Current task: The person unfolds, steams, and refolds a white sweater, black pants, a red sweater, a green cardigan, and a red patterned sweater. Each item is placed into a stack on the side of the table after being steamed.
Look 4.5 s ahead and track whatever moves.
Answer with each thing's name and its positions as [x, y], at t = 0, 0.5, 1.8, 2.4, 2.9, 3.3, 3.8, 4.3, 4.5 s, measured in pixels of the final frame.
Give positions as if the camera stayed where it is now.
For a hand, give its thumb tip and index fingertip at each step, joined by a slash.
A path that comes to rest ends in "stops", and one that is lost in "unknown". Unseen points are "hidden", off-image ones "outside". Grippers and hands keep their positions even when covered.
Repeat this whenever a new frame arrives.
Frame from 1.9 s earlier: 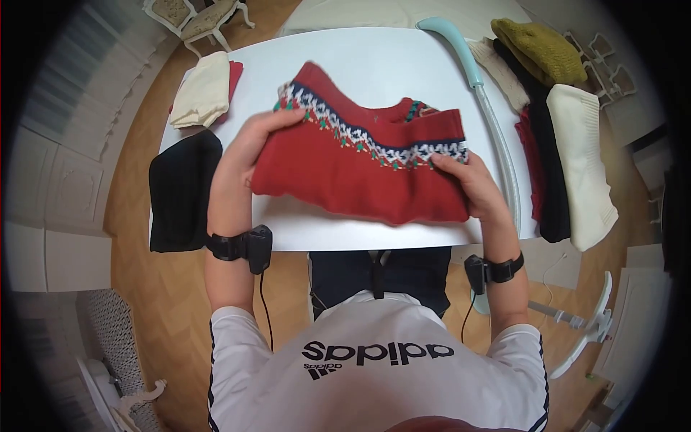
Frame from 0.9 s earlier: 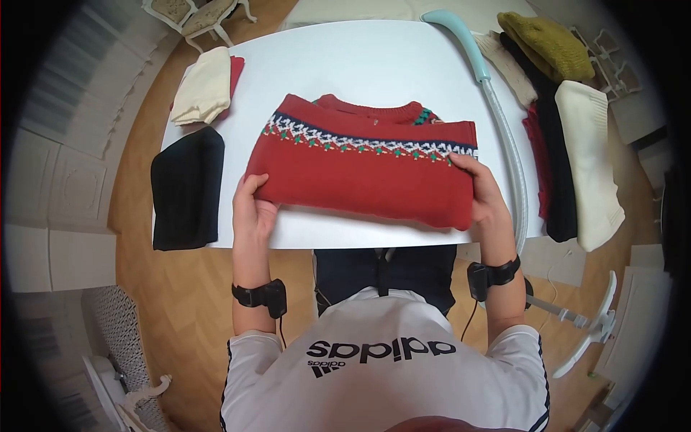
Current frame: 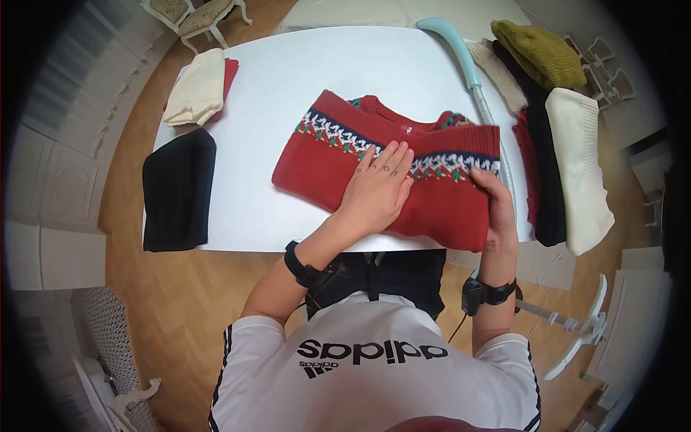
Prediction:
red patterned sweater: [391, 171] [334, 150] [385, 171] [371, 164] [330, 139] [336, 146] [337, 173] [343, 174] [343, 173]
left hand: [407, 180]/[407, 151] [322, 155]/[330, 140] [403, 231]/[410, 187] [299, 150]/[278, 132] [243, 149]/[242, 129] [247, 198]/[251, 172] [260, 191]/[268, 171] [246, 140]/[257, 109] [230, 149]/[237, 117]
right hand: [473, 168]/[457, 162] [320, 148]/[322, 116] [493, 162]/[458, 152] [430, 133]/[430, 122] [413, 128]/[440, 95] [443, 176]/[437, 154] [408, 183]/[400, 158] [462, 145]/[444, 115] [461, 141]/[445, 112]

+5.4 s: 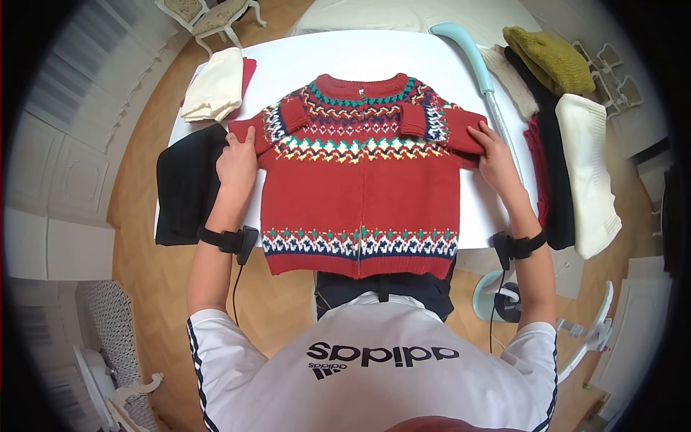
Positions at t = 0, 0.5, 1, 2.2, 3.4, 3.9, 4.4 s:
red patterned sweater: [361, 173] [364, 174] [365, 175] [366, 176] [364, 135] [367, 149] [367, 151]
left hand: [241, 152]/[247, 125] [227, 156]/[238, 146] [260, 149]/[243, 146] [310, 77]/[298, 68] [229, 166]/[248, 139] [373, 167]/[367, 135] [300, 153]/[268, 140]
right hand: [485, 154]/[470, 126] [504, 153]/[493, 132] [476, 147]/[489, 131] [335, 156]/[329, 136] [510, 164]/[487, 138] [442, 144]/[459, 135] [448, 148]/[433, 146]

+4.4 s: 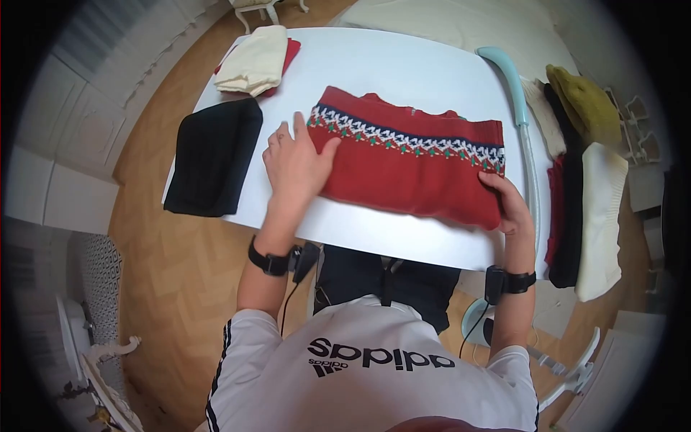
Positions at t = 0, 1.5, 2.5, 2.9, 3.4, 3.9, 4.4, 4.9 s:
red patterned sweater: [406, 160] [613, 236] [611, 221] stops
cream knit vest with black lettering: [253, 62] [253, 62] [253, 62] [250, 58] [265, 5] [460, 149] [406, 181] [413, 169]
left hand: [339, 148]/[307, 126] [620, 167]/[621, 160] [251, 106]/[237, 98] [276, 67]/[267, 60] outside [437, 61]/[455, 68] [374, 114]/[367, 107] [395, 217]/[389, 171]
right hand: [483, 174]/[467, 167] [615, 285]/[613, 275] [490, 201]/[499, 181] [455, 201]/[468, 180] [459, 202]/[470, 183] [478, 221]/[497, 185] [501, 165]/[493, 164] [504, 124]/[524, 114]

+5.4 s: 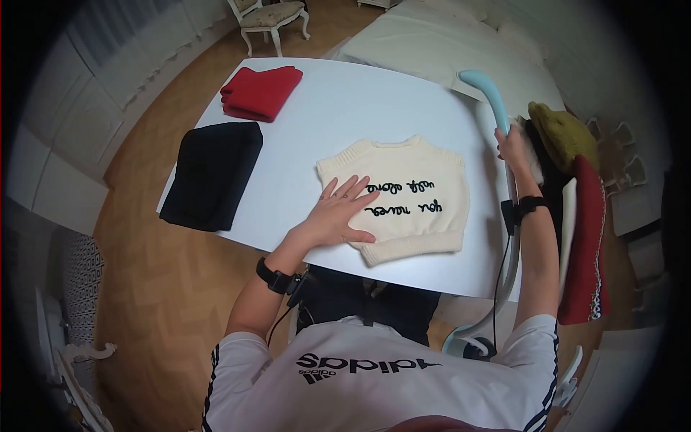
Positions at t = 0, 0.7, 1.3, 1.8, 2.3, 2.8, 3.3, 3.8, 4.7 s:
light blue steamer wand: [491, 95] [454, 209] [408, 224] [485, 209] [461, 212] [440, 243] [488, 233] [453, 222] [424, 166]
right hand: [495, 132]/[502, 133] [475, 283]/[489, 249] [441, 295]/[456, 264] [491, 291]/[511, 264] [487, 284]/[503, 257] [474, 307]/[483, 277] [490, 296]/[506, 270] [476, 299]/[493, 271] [465, 247]/[483, 220]

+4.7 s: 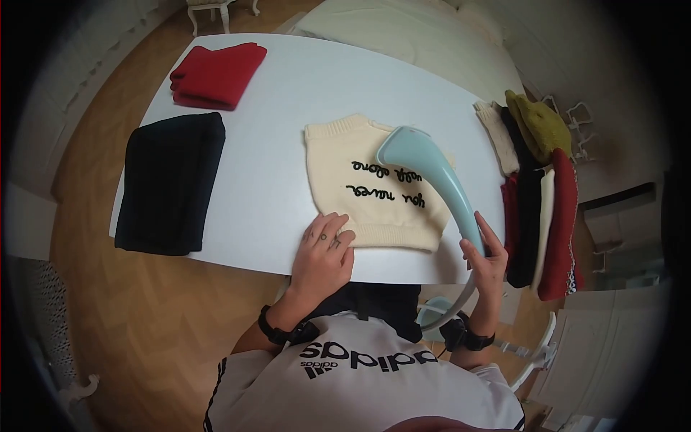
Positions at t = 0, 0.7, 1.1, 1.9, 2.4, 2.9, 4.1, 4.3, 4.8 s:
cream knit vest with black lettering: [376, 184] [376, 184] [376, 184] [376, 184] [366, 180] [353, 189] [162, 171] stops
light blue steamer wand: [432, 167] [481, 91] [461, 90] [465, 98] stops
plain red sweater: [216, 75] [216, 75] [216, 75] [216, 75] [216, 75] [216, 75] [216, 75] [234, 69] [240, 81]
left hand: [347, 247]/[350, 238] [348, 248]/[357, 228] [350, 248]/[360, 227] [356, 245]/[363, 219] [340, 210]/[303, 177] [361, 195]/[352, 174] [198, 89]/[187, 68] [243, 78]/[228, 68] [277, 98]/[279, 92]
right hand: [465, 244]/[480, 216] [498, 135]/[506, 125] [471, 117]/[482, 112] [448, 217]/[461, 199] [419, 178]/[419, 151] [416, 211]/[410, 198] [414, 227]/[409, 216] stops

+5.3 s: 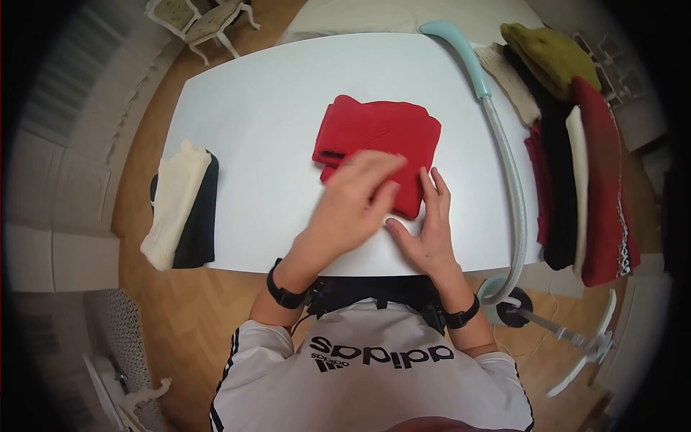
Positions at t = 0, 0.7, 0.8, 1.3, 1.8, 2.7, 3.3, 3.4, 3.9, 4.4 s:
light blue steamer wand: [462, 49] [462, 49] [462, 49] [462, 49] [462, 49] [462, 49] [462, 49] [462, 49] [461, 44] [446, 57]
plain red sweater: [378, 146] [397, 167] [403, 168] [390, 170] [374, 169] [376, 205] [366, 184] [368, 178] [368, 169] [368, 169]
left hand: [374, 183]/[390, 157] [438, 230]/[455, 191] [394, 200]/[410, 161] [274, 153]/[276, 145] [310, 177]/[298, 155] [284, 202]/[293, 193] [328, 175]/[317, 142] [332, 164]/[318, 134] [378, 125]/[368, 98] [370, 119]/[357, 93]
right hand: [395, 219]/[422, 170] [402, 223]/[413, 189] [416, 211]/[424, 187] [430, 230]/[418, 227] [435, 197]/[458, 166] [451, 279]/[435, 275] [403, 187]/[394, 146] [407, 164]/[401, 129] [467, 83]/[484, 76] [478, 115]/[488, 97]

